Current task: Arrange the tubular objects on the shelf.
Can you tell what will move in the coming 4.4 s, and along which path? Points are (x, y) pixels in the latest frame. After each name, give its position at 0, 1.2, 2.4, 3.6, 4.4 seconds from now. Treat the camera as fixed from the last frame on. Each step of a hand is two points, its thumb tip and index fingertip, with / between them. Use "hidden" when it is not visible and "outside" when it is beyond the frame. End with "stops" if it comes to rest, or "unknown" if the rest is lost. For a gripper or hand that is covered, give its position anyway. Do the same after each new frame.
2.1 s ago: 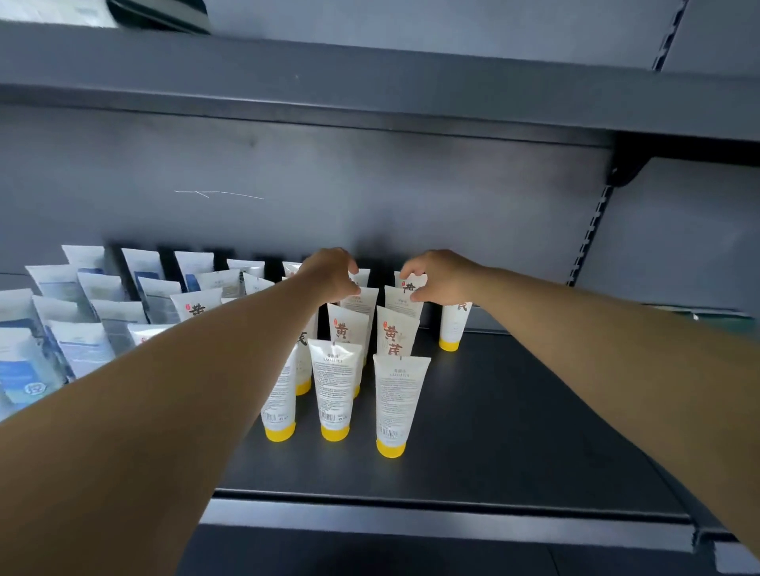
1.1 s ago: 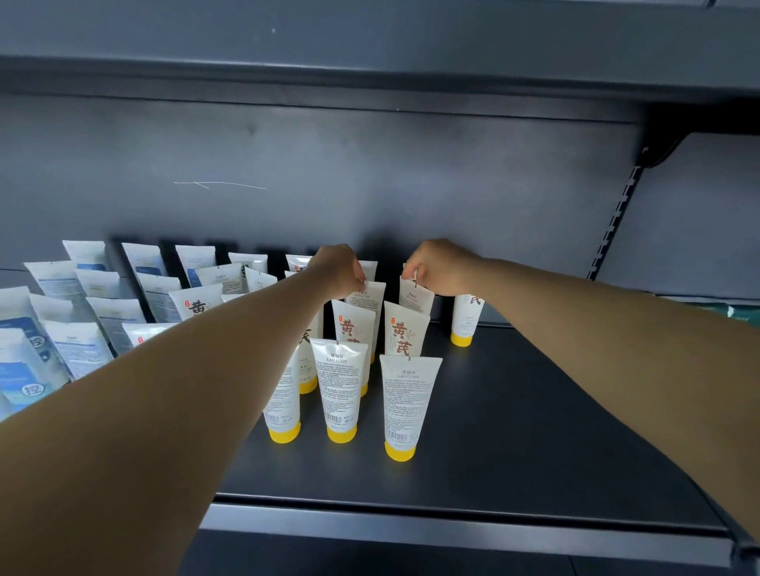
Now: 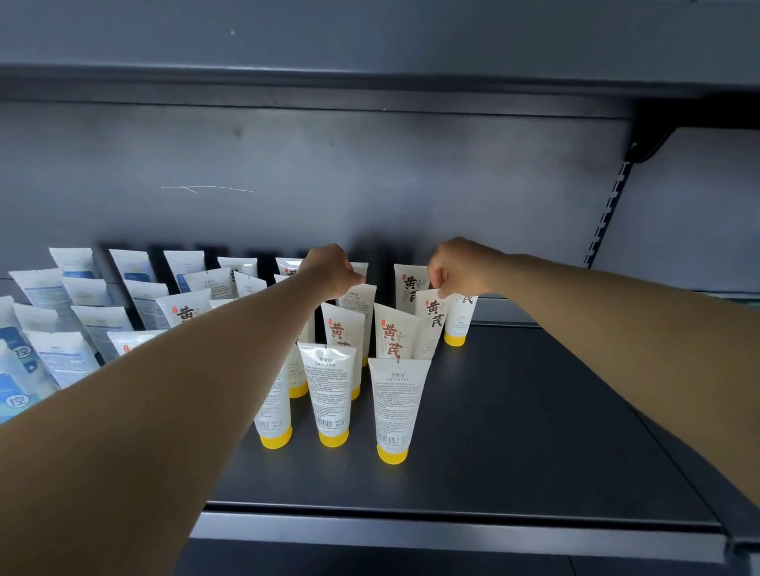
white tube with yellow cap: (429, 323) (474, 330) (471, 329) hidden (428, 346)
white tube with yellow cap: (360, 304) (393, 302) (412, 310) hidden hidden
left hand: (356, 274)/(335, 282) (379, 284)/(398, 267) (399, 285)/(414, 274) (252, 267)/(241, 267) (264, 274)/(248, 271)
right hand: (440, 292)/(436, 288) (486, 295)/(482, 291) (477, 289)/(476, 283) (306, 274)/(303, 262) (301, 286)/(296, 277)

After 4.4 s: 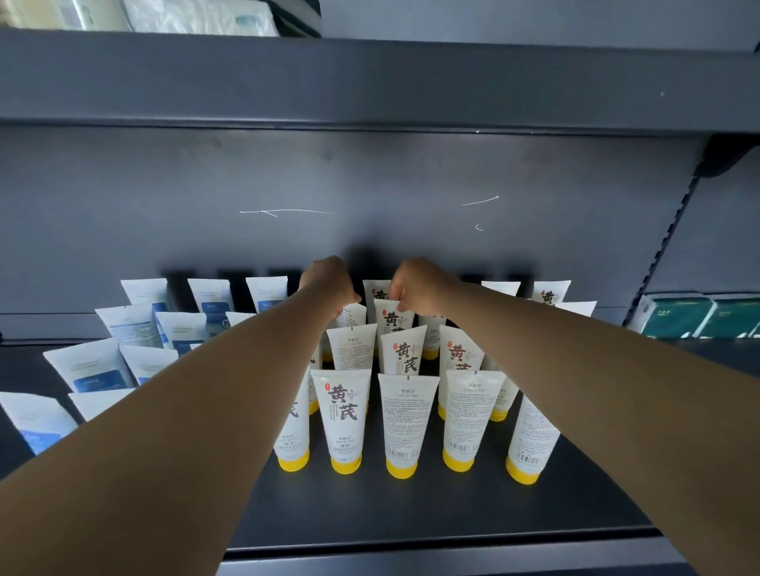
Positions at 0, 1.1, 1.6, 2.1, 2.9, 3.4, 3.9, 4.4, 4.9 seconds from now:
white tube with yellow cap: (393, 321) (439, 323) (441, 322) (440, 322) (441, 322) (442, 321) hidden hidden hidden
white tube with yellow cap: (350, 317) (353, 319) (385, 320) (386, 320) (384, 319) (381, 319) hidden hidden hidden
left hand: (359, 297)/(344, 296) (358, 314)/(362, 304) (372, 304)/(391, 307) (379, 310)/(390, 308) (382, 305)/(389, 298) (344, 305)/(354, 293) (260, 298)/(273, 283) (220, 303)/(228, 284) (245, 308)/(254, 293)
right hand: (400, 308)/(391, 299) (450, 307)/(440, 299) (452, 306)/(442, 296) (450, 305)/(441, 297) (450, 306)/(441, 296) (445, 305)/(436, 292) (382, 310)/(374, 299) (331, 310)/(324, 301) (319, 291)/(313, 283)

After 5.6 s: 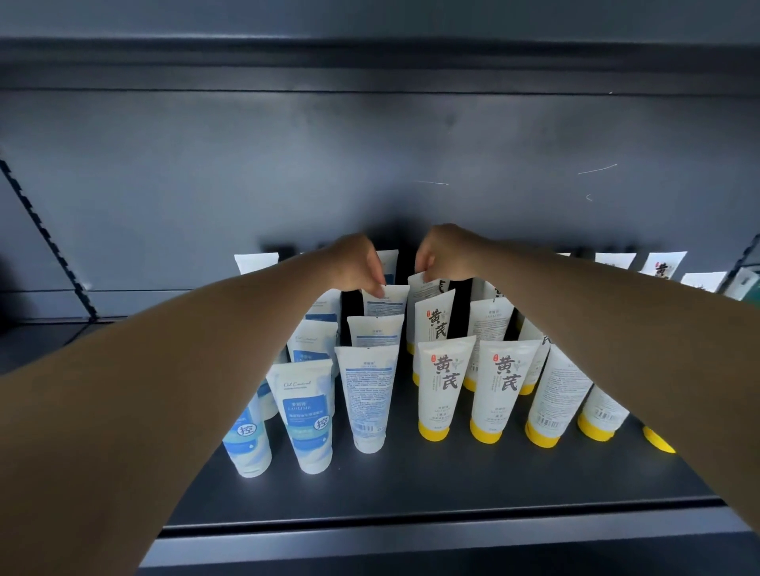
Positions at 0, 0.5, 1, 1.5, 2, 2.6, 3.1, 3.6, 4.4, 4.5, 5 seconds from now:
white tube with yellow cap: (424, 291) (439, 284) (440, 287) (449, 293) (451, 293) (455, 297) (453, 295) (450, 294) (449, 289) (449, 289) hidden
left hand: (385, 292)/(383, 284) (386, 293)/(383, 282) (380, 285)/(375, 276) (366, 277)/(364, 269) (383, 276)/(374, 275) (385, 290)/(388, 277) (379, 285)/(380, 273) (380, 284)/(381, 273) (367, 274)/(367, 259) (349, 269)/(350, 252) (262, 293)/(269, 279)
right hand: (427, 275)/(418, 273) (446, 277)/(442, 270) (439, 271)/(438, 272) (450, 276)/(451, 278) (454, 279)/(454, 279) (447, 281)/(446, 275) (445, 281)/(442, 273) (444, 279)/(439, 271) (439, 265)/(435, 258) (430, 256)/(428, 250) (317, 288)/(312, 274)

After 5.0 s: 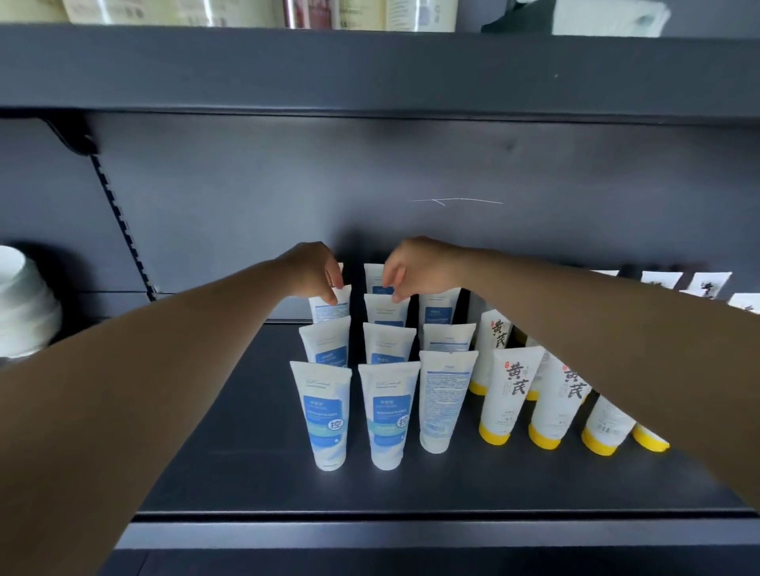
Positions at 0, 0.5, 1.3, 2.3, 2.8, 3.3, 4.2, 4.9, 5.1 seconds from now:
white tube with blue label: (330, 308) (329, 309) (321, 308) (311, 315) (317, 311) (319, 309) (319, 300) stops
left hand: (337, 300)/(341, 287) (324, 292)/(335, 291) (318, 280)/(323, 287) (317, 293)/(321, 280) (321, 288)/(326, 280) (324, 287)/(330, 278) (403, 290)/(398, 269) (548, 383)/(534, 339) (612, 380)/(593, 336)
right hand: (391, 297)/(384, 284) (384, 299)/(377, 293) (385, 292)/(380, 283) (382, 289)/(380, 280) (385, 288)/(376, 281) (383, 287)/(375, 279) (549, 293)/(531, 276) outside outside

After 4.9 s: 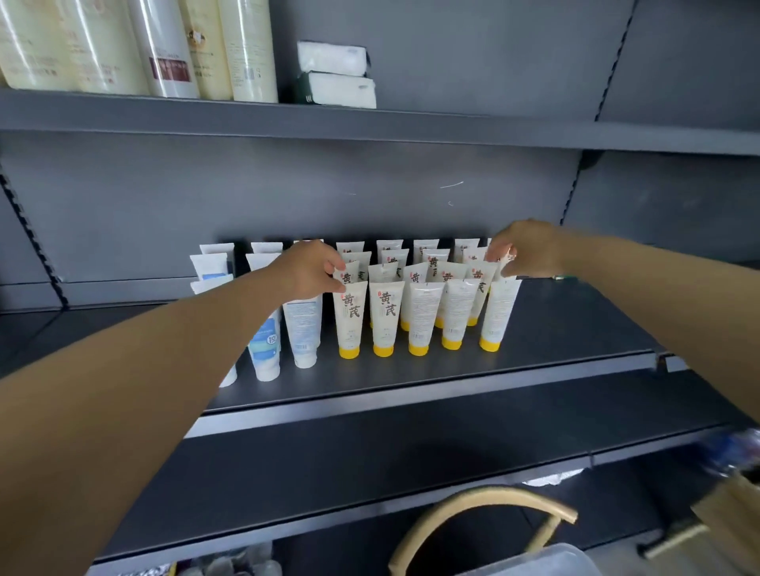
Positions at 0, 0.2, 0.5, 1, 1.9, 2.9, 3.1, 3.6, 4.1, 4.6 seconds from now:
white tube with yellow cap: (479, 285) (479, 285) (479, 285) (479, 285) (481, 280) (525, 288) (525, 288) stops
white tube with yellow cap: (449, 273) (449, 273) (449, 273) (449, 273) (455, 277) (455, 282) (456, 282) (471, 284) (489, 279) (489, 279)
left hand: (344, 290)/(342, 269) (376, 282)/(373, 263) (433, 272)/(427, 254) (462, 259)/(452, 247) (459, 278)/(455, 261) (453, 278)/(446, 262) (453, 279)/(446, 263) (469, 277)/(464, 267) (487, 275)/(479, 264) (486, 275)/(478, 263)
right hand: (500, 271)/(487, 259) (530, 268)/(519, 258) (554, 273)/(545, 262) (535, 257)/(521, 249) (483, 272)/(475, 260) (531, 261)/(523, 263) stops

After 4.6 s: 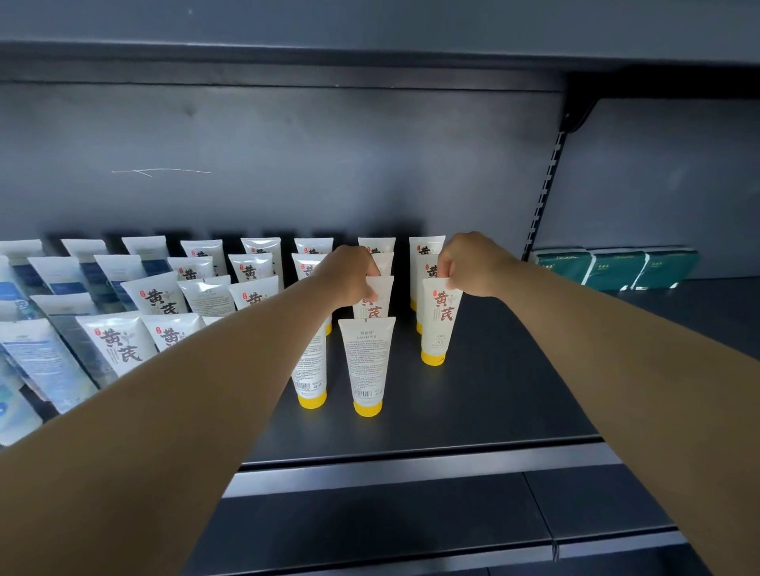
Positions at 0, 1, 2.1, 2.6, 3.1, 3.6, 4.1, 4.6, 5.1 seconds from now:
white tube with yellow cap: (438, 319) (382, 346) stops
white tube with yellow cap: (373, 304) (338, 324) stops
white tube with yellow cap: (258, 325) (258, 325) (241, 301) (248, 303) (273, 304) (299, 302) stops
white tube with yellow cap: (208, 296) (208, 296) (211, 300) (218, 301) (214, 300) (215, 302) (223, 303) (234, 305) (241, 303)
left hand: (376, 296)/(374, 276) (227, 290)/(235, 270) (209, 287)/(224, 273) (216, 288)/(231, 268) (212, 288)/(226, 266) (217, 281)/(228, 279) (199, 292)/(236, 277) (226, 297)/(235, 280) (234, 294)/(244, 277)
right hand: (454, 275)/(439, 274) (345, 265)/(338, 253) (256, 287)/(251, 276) (255, 292)/(254, 290) (288, 289)/(291, 295) (307, 290)/(309, 283) (311, 288)/(312, 281) (311, 288)/(311, 277) (308, 290)/(311, 284)

